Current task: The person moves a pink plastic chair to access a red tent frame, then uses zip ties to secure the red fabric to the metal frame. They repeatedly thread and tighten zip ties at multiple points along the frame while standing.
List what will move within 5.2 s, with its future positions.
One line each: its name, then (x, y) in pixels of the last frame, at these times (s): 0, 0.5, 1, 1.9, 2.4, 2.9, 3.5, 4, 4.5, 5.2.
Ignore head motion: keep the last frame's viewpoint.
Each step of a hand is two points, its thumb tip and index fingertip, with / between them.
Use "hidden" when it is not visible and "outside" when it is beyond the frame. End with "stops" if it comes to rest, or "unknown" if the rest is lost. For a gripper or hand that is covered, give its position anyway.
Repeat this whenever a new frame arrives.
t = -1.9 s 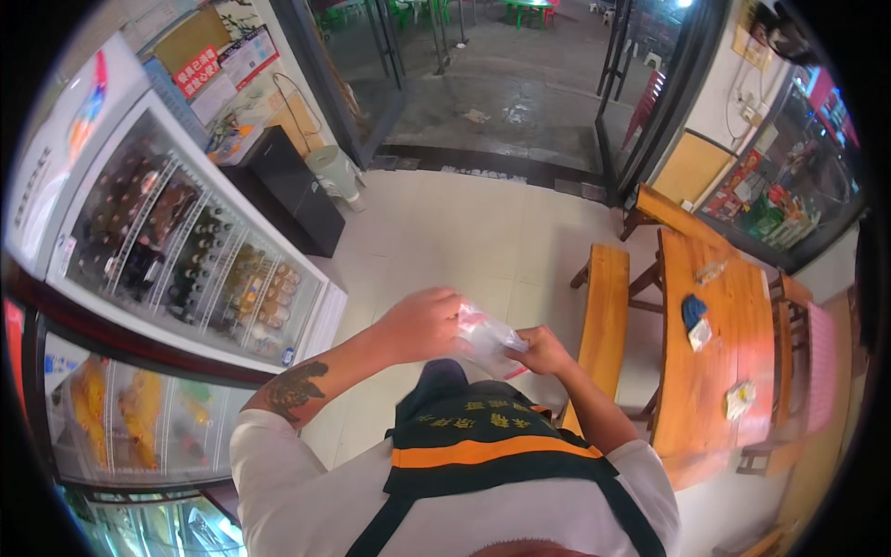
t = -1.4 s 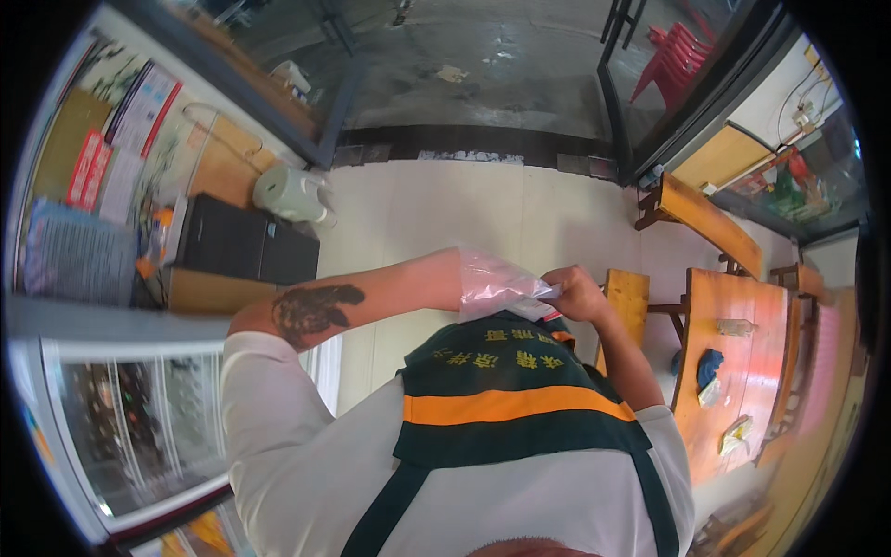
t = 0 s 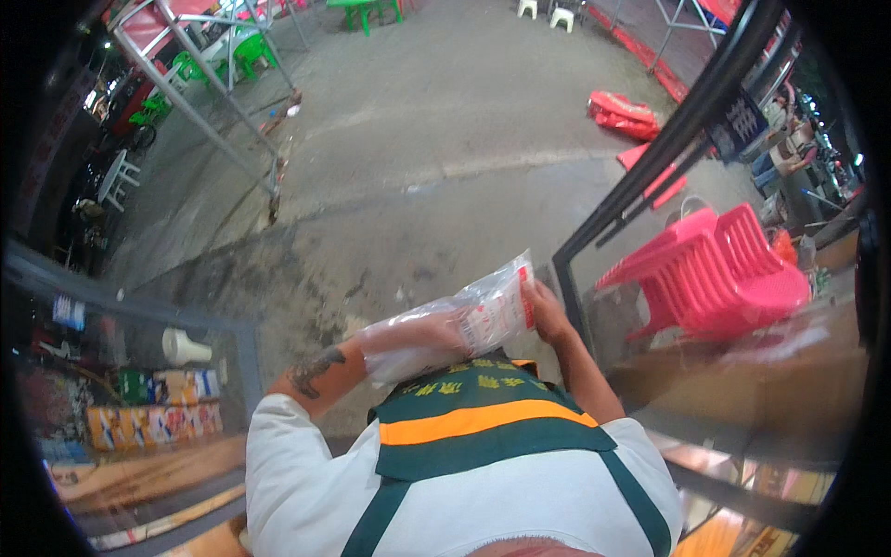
clear plastic bag with red label: (457, 323) (452, 118) (520, 62) (627, 79) (654, 85) (598, 67) (541, 41) (511, 47) (514, 37) (557, 18)
pink plastic armchair: (731, 267) (731, 267) (731, 267) (731, 267) (731, 267) (752, 264) (737, 125) (681, 89) (657, 60) (659, 51)
left hand: (479, 352)/(496, 327) (465, 124)/(473, 126) (508, 68)/(515, 68) (619, 79)/(627, 82) (653, 90)/(652, 91) (605, 73)/(601, 73) (544, 46)/(543, 46) (515, 44)/(510, 47) (515, 29)/(509, 31) (562, 21)/(558, 21)
right hand: (523, 282)/(511, 283) (488, 95)/(483, 108) (592, 111)/(583, 115) (674, 263)/(668, 263) (688, 327)/(681, 334) (735, 256)/(734, 261) (734, 107)/(735, 111) (700, 70)/(699, 71) (671, 48)/(670, 49) (667, 43)/(667, 45)

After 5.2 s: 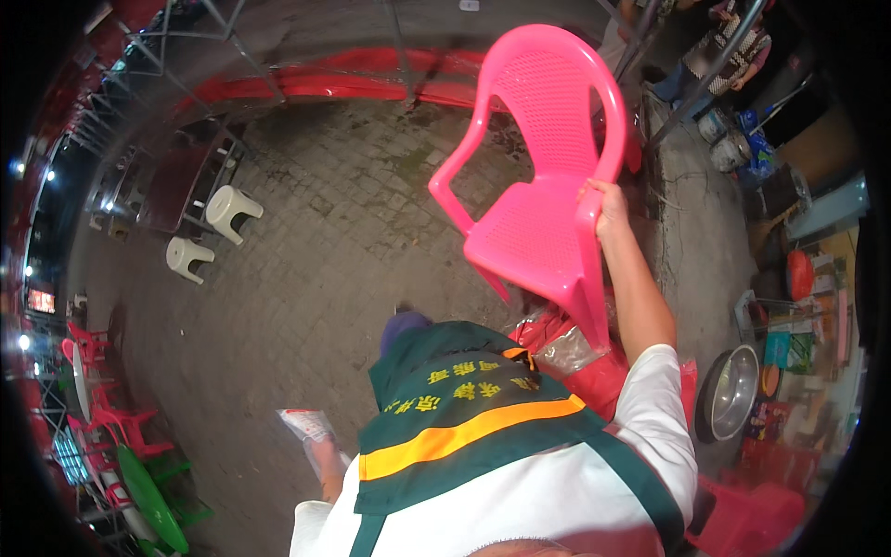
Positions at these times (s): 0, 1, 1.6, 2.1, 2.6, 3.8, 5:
clear plastic bag with red label: (315, 439) (349, 189) (407, 179) (413, 158) (526, 13) outside (491, 51)
pink plastic armchair: (543, 188) (537, 124) (542, 134) (550, 100) stops
left hand: (327, 433)/(320, 432) (360, 201)/(357, 202) (422, 196)/(414, 194) (429, 158)/(426, 157) (535, 26)/(529, 13) outside (501, 53)/(492, 62)
right hand: (589, 181)/(590, 182) (580, 163)/(585, 158) (576, 193)/(587, 196) (595, 184)/(596, 185) (671, 98)/(674, 98) unknown

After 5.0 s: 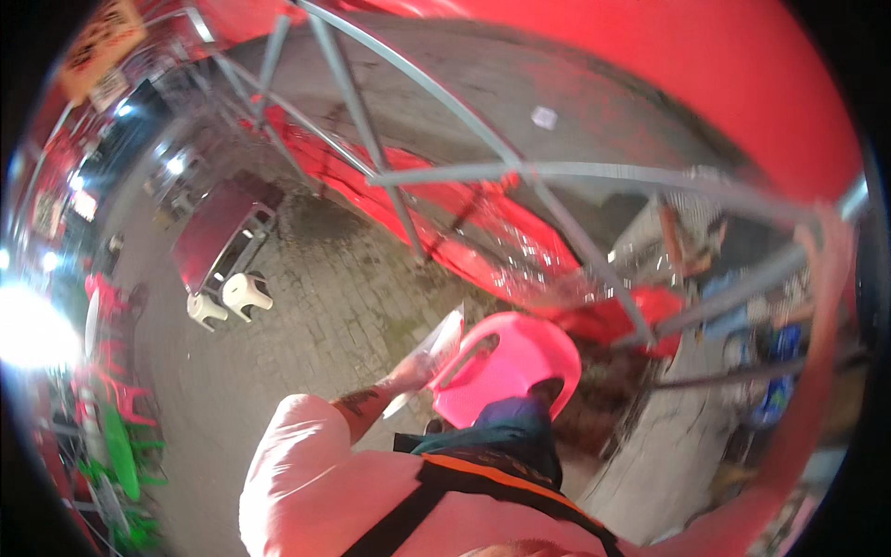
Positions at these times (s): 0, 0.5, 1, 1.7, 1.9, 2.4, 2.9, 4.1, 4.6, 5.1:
clear plastic bag with red label: (432, 356) (439, 409) (412, 441) (425, 432) (424, 432) (417, 433) (431, 433) (417, 427) (401, 430) (408, 458)
left hand: (434, 373)/(429, 369) (438, 423)/(445, 403) (422, 440)/(434, 431) (422, 434)/(425, 428) (416, 431)/(419, 426) (402, 434)/(406, 425) (408, 431)/(412, 426) (406, 426)/(416, 424) (374, 430)/(385, 418) (398, 467)/(417, 461)
right hand: (812, 229)/(824, 205) (469, 413)/(489, 399) (454, 415)/(445, 411) (479, 420)/(473, 410) (479, 421)/(475, 407) (477, 416)/(469, 408) (477, 408)/(465, 410) (458, 410)/(459, 400) (439, 412)/(438, 405) (449, 441)/(448, 436)

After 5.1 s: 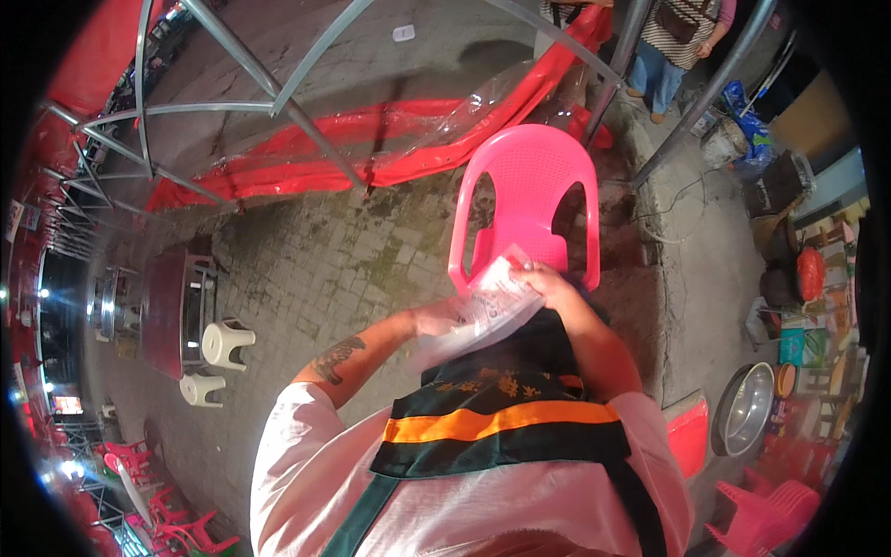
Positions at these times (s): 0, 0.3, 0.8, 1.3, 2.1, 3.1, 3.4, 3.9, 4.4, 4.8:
clear plastic bag with red label: (480, 309) (469, 351) (406, 383) (235, 358) (262, 366) (191, 324) (176, 335) stops
bundle of white zip ties: hidden hidden (398, 387) (246, 396) (259, 423) (223, 445) (219, 438) (205, 330) (249, 331) (279, 373)
left hand: (476, 332)/(493, 312) (472, 365)/(493, 336) (361, 403)/(368, 379) (240, 389)/(251, 386) (251, 411)/(260, 408) (243, 447)/(238, 438) (235, 436)/(230, 428) (208, 334)/(215, 327) (206, 277)/(233, 271) (238, 282)/(260, 268)
right hand: (509, 271)/(504, 270) (513, 314)/(506, 310) (453, 352)/(448, 355) (292, 291)/(271, 309) (269, 348)/(268, 361) (192, 305)/(190, 315) (212, 308)/(230, 317) (186, 328)/(187, 331) (250, 336)/(248, 333) (267, 356)/(269, 351)

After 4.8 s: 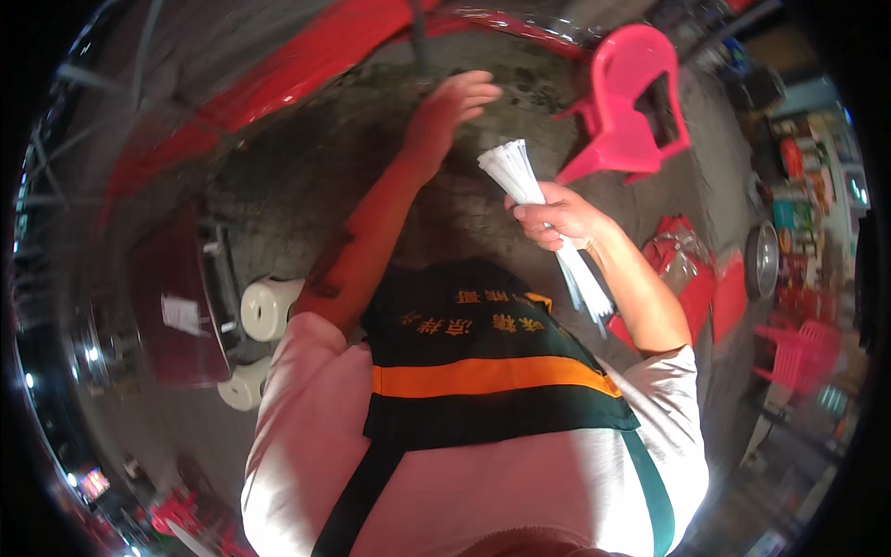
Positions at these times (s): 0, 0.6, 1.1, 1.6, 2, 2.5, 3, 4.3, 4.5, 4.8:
bundle of white zip ties: (546, 227) (639, 248) (703, 222) (723, 139) (710, 91) (651, 206) (651, 173) (617, 153) (627, 140) (639, 166)
left hand: (483, 102)/(498, 90) (635, 224)/(640, 200) (702, 198)/(702, 190) (739, 150)/(733, 151) (713, 74)/(709, 85) (677, 204)/(661, 205) (671, 177)/(659, 179) (637, 141)/(629, 137) (651, 137)/(644, 140) (638, 176)/(632, 168)
right hand: (517, 213)/(509, 208) (650, 207)/(622, 204) (713, 200)/(695, 200) (718, 148)/(712, 142) (699, 206)/(685, 193) (693, 206)/(679, 202) (714, 175)/(704, 163) (652, 167)/(645, 153) (650, 155)/(641, 140) (644, 171)/(631, 161)

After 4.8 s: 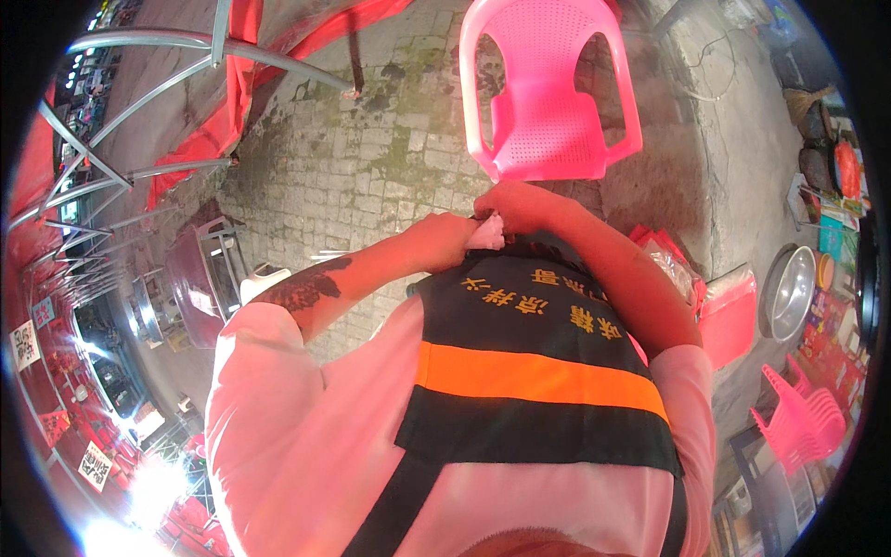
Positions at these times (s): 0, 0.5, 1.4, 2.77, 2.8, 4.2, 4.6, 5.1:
pink plastic armchair: (546, 97) (546, 97) (546, 97) (549, 71) (546, 74) (615, 42) stops
bundle of white zip ties: (482, 234) (526, 239) (422, 286) hidden hidden (694, 153) (727, 44) hidden
single white zip tie: hidden hidden hidden hidden hidden hidden (688, 8) outside
left hand: (465, 255)/(477, 235) (536, 255)/(538, 225) (550, 250)/(542, 247) (494, 244)/(499, 242) (499, 245)/(504, 241) (683, 154)/(670, 146) outside/(685, 20) unknown
right hand: (500, 235)/(485, 221) (536, 220)/(530, 208) (561, 239)/(551, 233) (621, 94)/(626, 88) (622, 102)/(628, 95) (671, 115)/(676, 105) (688, 45)/(670, 33) outside

